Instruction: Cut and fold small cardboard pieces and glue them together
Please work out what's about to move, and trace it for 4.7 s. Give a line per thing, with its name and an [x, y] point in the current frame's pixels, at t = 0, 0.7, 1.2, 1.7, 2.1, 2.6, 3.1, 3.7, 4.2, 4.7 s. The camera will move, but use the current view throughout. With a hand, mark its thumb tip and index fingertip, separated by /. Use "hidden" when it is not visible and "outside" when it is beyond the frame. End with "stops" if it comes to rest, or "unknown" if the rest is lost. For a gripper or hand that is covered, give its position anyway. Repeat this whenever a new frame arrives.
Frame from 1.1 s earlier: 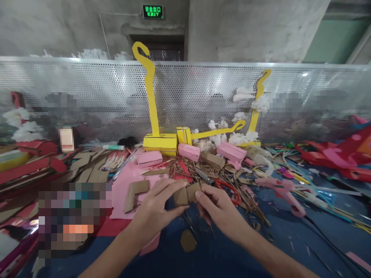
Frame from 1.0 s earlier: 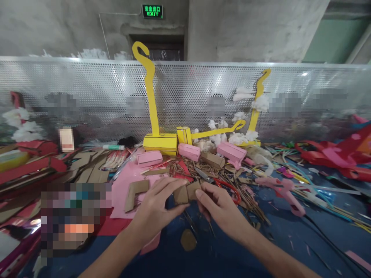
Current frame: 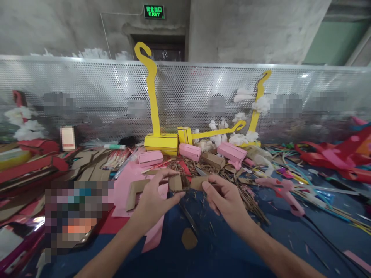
folded brown cardboard box: [175, 183] [177, 186] [180, 191] [181, 190] [181, 193] [181, 192] [174, 177] [176, 172] [176, 172] hidden
small flat cardboard piece: [198, 183] [197, 184] [196, 188] [196, 188] [196, 189] [196, 189] [194, 187] [173, 180] [171, 181] [167, 179]
scissors with red and yellow handles: [208, 176] [208, 176] [208, 176] [208, 176] [208, 176] [208, 176] [208, 176] [210, 181] [209, 167] [194, 186]
left hand: [182, 192]/[178, 174] [183, 195]/[180, 176] [185, 200]/[183, 182] [185, 199]/[184, 179] [187, 201]/[188, 180] [185, 199]/[187, 180] [180, 191]/[180, 177] [178, 180]/[179, 175] [174, 181]/[174, 170] [170, 175]/[168, 176]
right hand: [203, 183]/[205, 191] [202, 184]/[202, 177] [200, 187]/[207, 197] [201, 187]/[209, 200] [200, 189]/[209, 202] [199, 189]/[206, 203] [196, 191]/[198, 197] [224, 193]/[219, 186] [213, 175]/[218, 170] [197, 204]/[199, 185]

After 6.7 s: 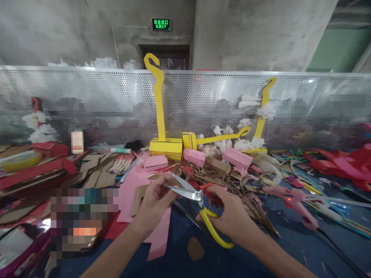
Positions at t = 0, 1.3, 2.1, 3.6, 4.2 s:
small flat cardboard piece: [173, 186] [172, 190] [172, 193] stops
left hand: [182, 187]/[178, 186] [187, 194]/[184, 196] [186, 196]/[187, 200] [186, 200]/[190, 197] [190, 201]/[192, 197]
right hand: [198, 216]/[205, 194] [196, 215]/[205, 200] [195, 215]/[206, 201] [196, 216]/[207, 205] [195, 214]/[207, 207]

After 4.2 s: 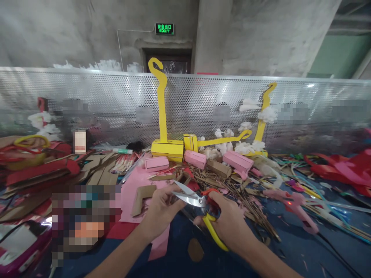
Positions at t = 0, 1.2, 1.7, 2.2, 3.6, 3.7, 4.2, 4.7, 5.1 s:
folded brown cardboard box: hidden [184, 179] [184, 179] [184, 179] [179, 186] [181, 184] [188, 196] [189, 199] [189, 201]
small flat cardboard piece: [175, 195] [173, 197] [174, 196] [183, 192] [205, 194] [206, 192] [204, 193] [204, 196] [203, 198]
scissors with red and yellow handles: [201, 202] [203, 200] [202, 200] [209, 190] [219, 188] stops
left hand: [191, 202]/[193, 198] [188, 198]/[191, 198] [189, 196]/[193, 197] [185, 188]/[188, 198] [177, 196]/[171, 185] [179, 191]/[173, 177] [189, 202]/[192, 183] [189, 207]/[194, 187] [191, 209]/[196, 189]
right hand: [196, 216]/[208, 209] [199, 213]/[210, 208] [196, 214]/[214, 214] [206, 197]/[217, 203] [210, 192]/[210, 191] [211, 190]/[210, 184] [207, 194]/[212, 205] [207, 197]/[212, 210] [205, 199]/[213, 211]

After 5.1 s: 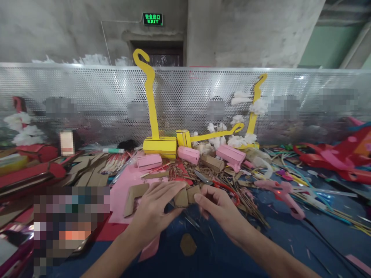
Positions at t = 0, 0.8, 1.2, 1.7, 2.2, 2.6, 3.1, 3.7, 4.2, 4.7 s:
folded brown cardboard box: [180, 198] [179, 196] [179, 198] [179, 199] [180, 199] [180, 202] [177, 199] [177, 212] [172, 212] [172, 212]
small flat cardboard piece: [194, 194] [194, 192] [196, 197] [194, 194] [194, 196] [194, 198] [193, 194] [180, 199] [169, 186] [165, 183]
scissors with red and yellow handles: [210, 182] [210, 182] [210, 182] [210, 182] [210, 182] [210, 182] [210, 182] [210, 182] [211, 184] [212, 171]
left hand: [182, 205]/[186, 185] [180, 203]/[184, 183] [181, 205]/[186, 184] [178, 203]/[185, 184] [179, 204]/[187, 186] [181, 205]/[187, 187] [181, 204]/[184, 186] [182, 200]/[183, 197] [174, 185]/[171, 182] [174, 183]/[172, 183]
right hand: [195, 195]/[204, 206] [203, 190]/[196, 184] [204, 198]/[194, 194] [199, 191]/[205, 207] [197, 194]/[204, 208] [196, 195]/[203, 210] [197, 193]/[202, 207] [190, 201]/[194, 207] [221, 195]/[219, 190] [210, 181]/[213, 173]

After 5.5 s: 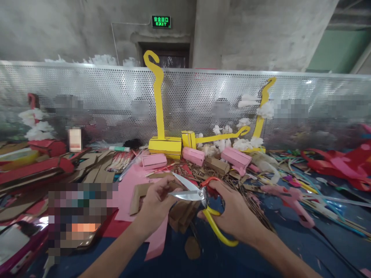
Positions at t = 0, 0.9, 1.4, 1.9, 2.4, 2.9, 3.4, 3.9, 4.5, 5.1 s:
right hand: [204, 210]/[207, 192] [202, 210]/[212, 203] [201, 210]/[210, 199] [198, 216]/[208, 201] [197, 214]/[211, 205] [199, 214]/[211, 202] [202, 206]/[217, 207] [202, 208]/[212, 197] [200, 207]/[213, 204] [203, 202]/[215, 200]

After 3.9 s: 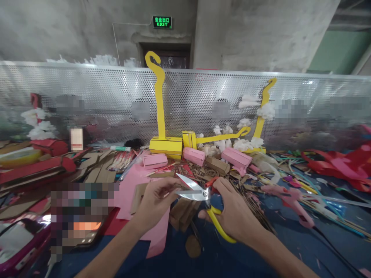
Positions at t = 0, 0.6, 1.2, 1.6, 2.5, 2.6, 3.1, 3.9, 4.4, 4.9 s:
left hand: [182, 190]/[185, 188] [179, 192]/[183, 194] [181, 187]/[183, 185] [180, 193]/[184, 195] [182, 191]/[185, 192] [181, 188]/[183, 187] [179, 186]/[181, 181] [177, 185]/[178, 180] [179, 187]/[181, 180] [182, 186]/[182, 186]
right hand: [203, 207]/[213, 197] [201, 206]/[214, 204] [203, 201]/[216, 199] [201, 209]/[211, 201] [201, 205]/[216, 206] [204, 202]/[214, 198] [210, 202]/[212, 195] [210, 200]/[212, 189] [211, 202]/[213, 196] [211, 199]/[216, 198]

